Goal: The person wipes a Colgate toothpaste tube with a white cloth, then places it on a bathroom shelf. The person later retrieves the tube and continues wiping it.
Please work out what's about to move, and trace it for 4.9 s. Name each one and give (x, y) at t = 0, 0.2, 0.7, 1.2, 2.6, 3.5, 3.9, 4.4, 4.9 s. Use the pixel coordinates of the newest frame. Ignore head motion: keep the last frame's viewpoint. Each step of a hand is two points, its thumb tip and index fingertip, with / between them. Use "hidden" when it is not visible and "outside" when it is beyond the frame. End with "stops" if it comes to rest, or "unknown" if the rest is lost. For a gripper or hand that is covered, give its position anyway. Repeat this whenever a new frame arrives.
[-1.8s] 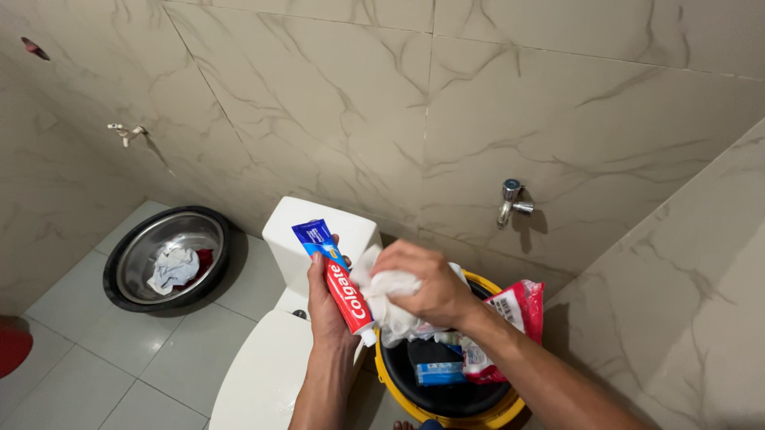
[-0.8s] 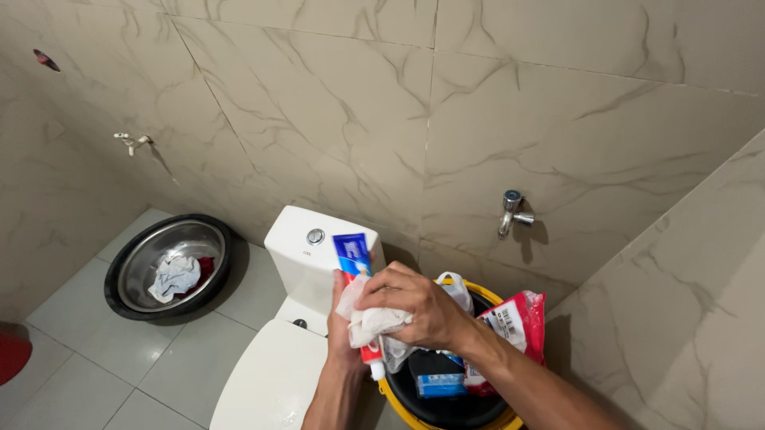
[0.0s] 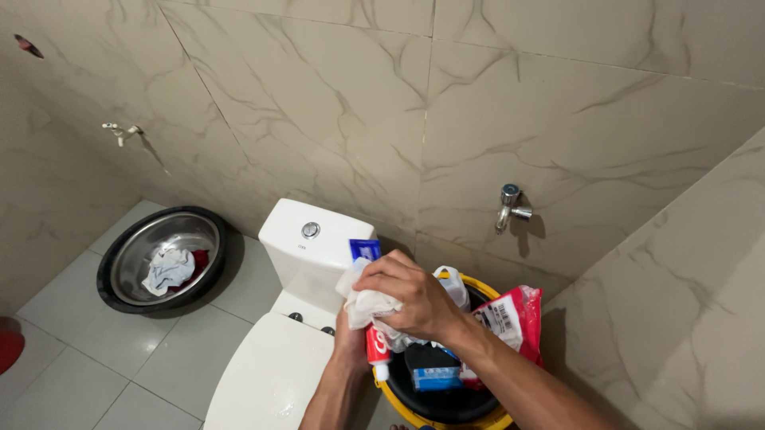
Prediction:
red and blue Colgate toothpaste tube: (374, 320) (380, 314) (363, 295) (363, 313) (352, 304) (357, 309) (359, 326) (355, 350) (330, 341)
white cloth: (368, 301) (382, 275) (393, 258) (365, 289) (361, 259) (369, 283) (414, 304) (424, 359) (406, 351)
left hand: (363, 285)/(379, 276) (360, 280)/(389, 290) (339, 264)/(365, 269) (351, 286)/(360, 270) (323, 263)/(357, 266) (330, 265)/(369, 282) (354, 291)/(364, 291) (350, 318)/(365, 334) (317, 313)/(337, 322)
right hand: (379, 315)/(362, 289) (379, 274)/(371, 259) (396, 251)/(393, 234) (364, 299)/(356, 277) (360, 255)/(355, 234) (363, 282)/(358, 261) (406, 282)/(415, 270) (427, 336)/(439, 335) (394, 315)/(401, 304)

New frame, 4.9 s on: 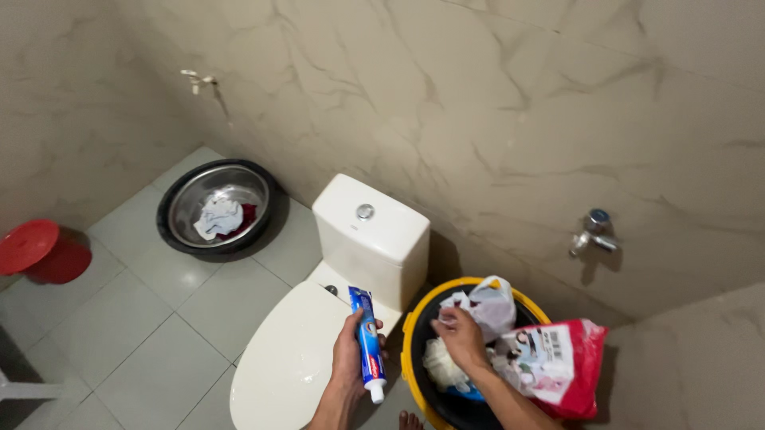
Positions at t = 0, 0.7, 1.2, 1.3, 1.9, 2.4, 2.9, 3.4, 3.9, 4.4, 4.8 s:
red and blue Colgate toothpaste tube: (368, 342) (208, 346) (45, 407) (6, 422) outside outside outside outside outside outside outside
left hand: (359, 310)/(378, 323) (183, 326)/(201, 312) (47, 410)/(54, 386) (8, 428)/(11, 405) outside outside outside outside outside outside outside
right hand: (433, 321)/(441, 311) (214, 384)/(223, 345) outside/(61, 400) outside/(27, 416) outside outside outside outside outside outside outside

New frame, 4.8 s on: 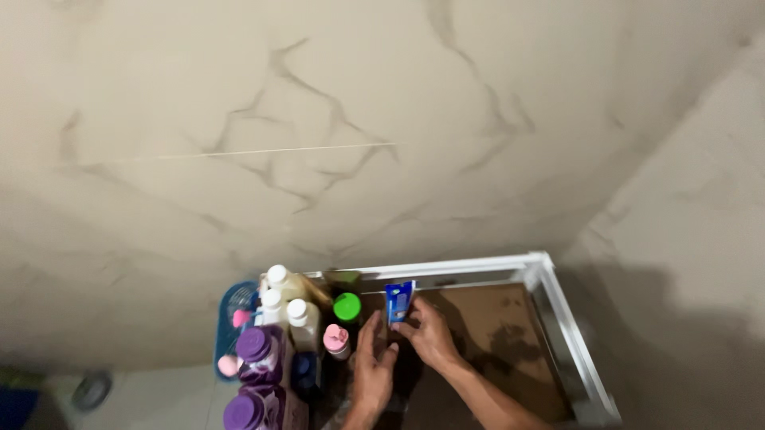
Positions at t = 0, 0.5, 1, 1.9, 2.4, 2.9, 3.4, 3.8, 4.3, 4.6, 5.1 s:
red and blue Colgate toothpaste tube: (398, 303) (365, 252) (364, 248) (363, 249) (366, 250) (375, 251) (379, 252) (368, 258) (342, 293) (334, 302) (330, 312)
left hand: (393, 347)/(376, 311) (372, 306)/(351, 287) (379, 302)/(358, 284) (374, 304)/(357, 287) (372, 306)/(355, 294) (376, 306)/(356, 295) (375, 300)/(361, 287) (365, 302)/(350, 292) (351, 334)/(334, 325) (345, 336)/(331, 330) (342, 343)/(327, 341)
right hand: (393, 326)/(396, 304) (362, 279)/(366, 263) (365, 278)/(366, 263) (364, 276)/(365, 264) (366, 279)/(367, 268) (371, 282)/(371, 269) (385, 258)/(383, 252) (378, 262)/(375, 254) (342, 322)/(341, 298) (343, 325)/(344, 309) (339, 333)/(337, 323)

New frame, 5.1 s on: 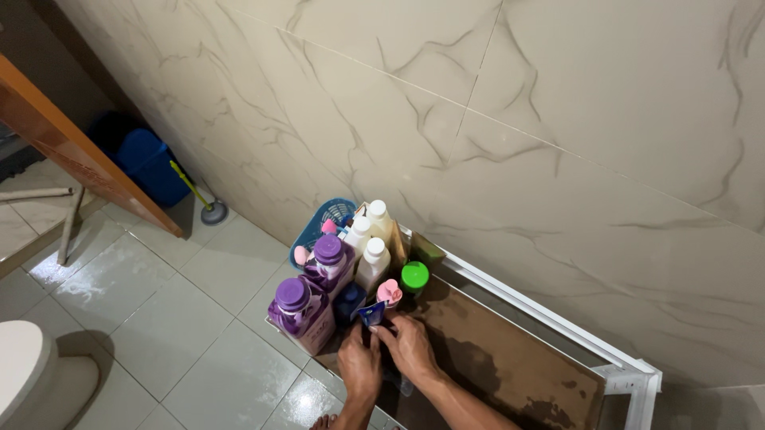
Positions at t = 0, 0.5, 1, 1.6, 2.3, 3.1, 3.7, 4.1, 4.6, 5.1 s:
red and blue Colgate toothpaste tube: (373, 315) (377, 298) (376, 298) (382, 303) (382, 303) (385, 291) (385, 291) (385, 291) (385, 291) hidden
left hand: (375, 334)/(363, 321) (379, 334)/(365, 317) (385, 339)/(368, 315) (383, 335)/(364, 317) (384, 333)/(365, 314) (370, 338)/(361, 329) (341, 344)/(338, 334) (233, 345)/(231, 334) (119, 360)/(115, 348) (24, 342)/(4, 330)
right hand: (375, 328)/(379, 315) (380, 320)/(386, 315) (378, 324)/(385, 311) (381, 325)/(385, 316) (382, 325)/(390, 319) (396, 331)/(405, 323) (367, 345)/(373, 345) (263, 348)/(269, 343) (169, 334)/(177, 323) (74, 296)/(81, 285)

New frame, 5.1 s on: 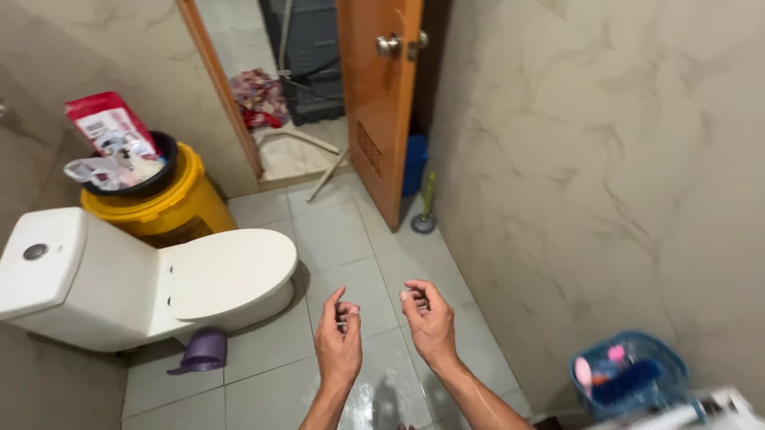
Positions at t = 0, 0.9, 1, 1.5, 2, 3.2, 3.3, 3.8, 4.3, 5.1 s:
white cloth: (143, 170) (143, 170) (143, 170) (143, 170) (143, 170) (143, 170) (143, 170) (146, 166) (161, 187) (165, 194)
left hand: (354, 309)/(343, 288) (262, 210)/(248, 198) (253, 200)/(240, 190) (239, 148)/(241, 154) (215, 117)/(218, 124) (145, 109)/(147, 117) (143, 113)/(143, 120) (147, 141)/(126, 156) (153, 158)/(129, 179) (145, 185)/(134, 190)
right hand: (403, 295)/(406, 286) (301, 194)/(304, 185) (292, 184)/(295, 175) (268, 134)/(269, 129) (245, 102)/(247, 101) (165, 99)/(163, 101) (164, 106)/(160, 108) (160, 149)/(151, 150) (148, 167)/(147, 170) (148, 171)/(132, 177)

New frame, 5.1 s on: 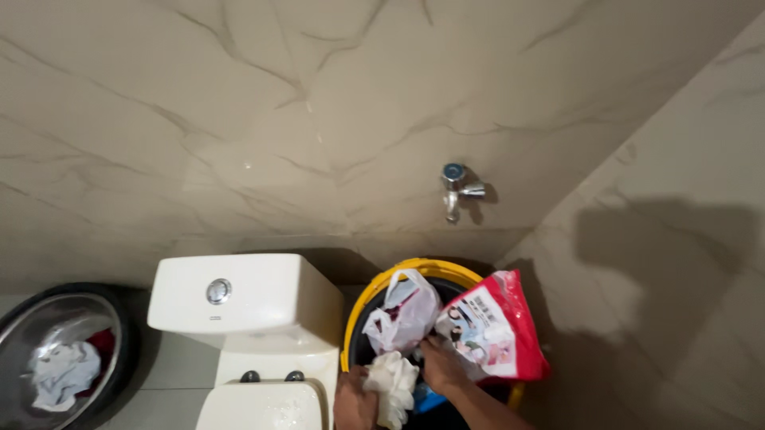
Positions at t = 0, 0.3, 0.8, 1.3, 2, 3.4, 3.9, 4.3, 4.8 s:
white cloth: (391, 385) (391, 385) (390, 388) (385, 381) (369, 369) (399, 405) (418, 375) (386, 409) (432, 342)
red and blue Colgate toothpaste tube: hidden hidden hidden hidden (408, 372) (344, 384) (312, 371) (328, 368) (374, 414)
left hand: (366, 388)/(364, 368) (365, 390)/(364, 371) (366, 389)/(363, 372) (363, 380)/(358, 369) (340, 382)/(341, 369) (345, 359)/(355, 353) (293, 367)/(309, 361) (339, 383)/(336, 340) (323, 401)/(378, 377)
right hand: (424, 366)/(419, 337) (429, 374)/(426, 371) (417, 359)/(421, 338) (419, 358)/(417, 356) (418, 380)/(408, 366) outside/(393, 388) (437, 406)/(429, 355) outside (431, 386)/(418, 349)

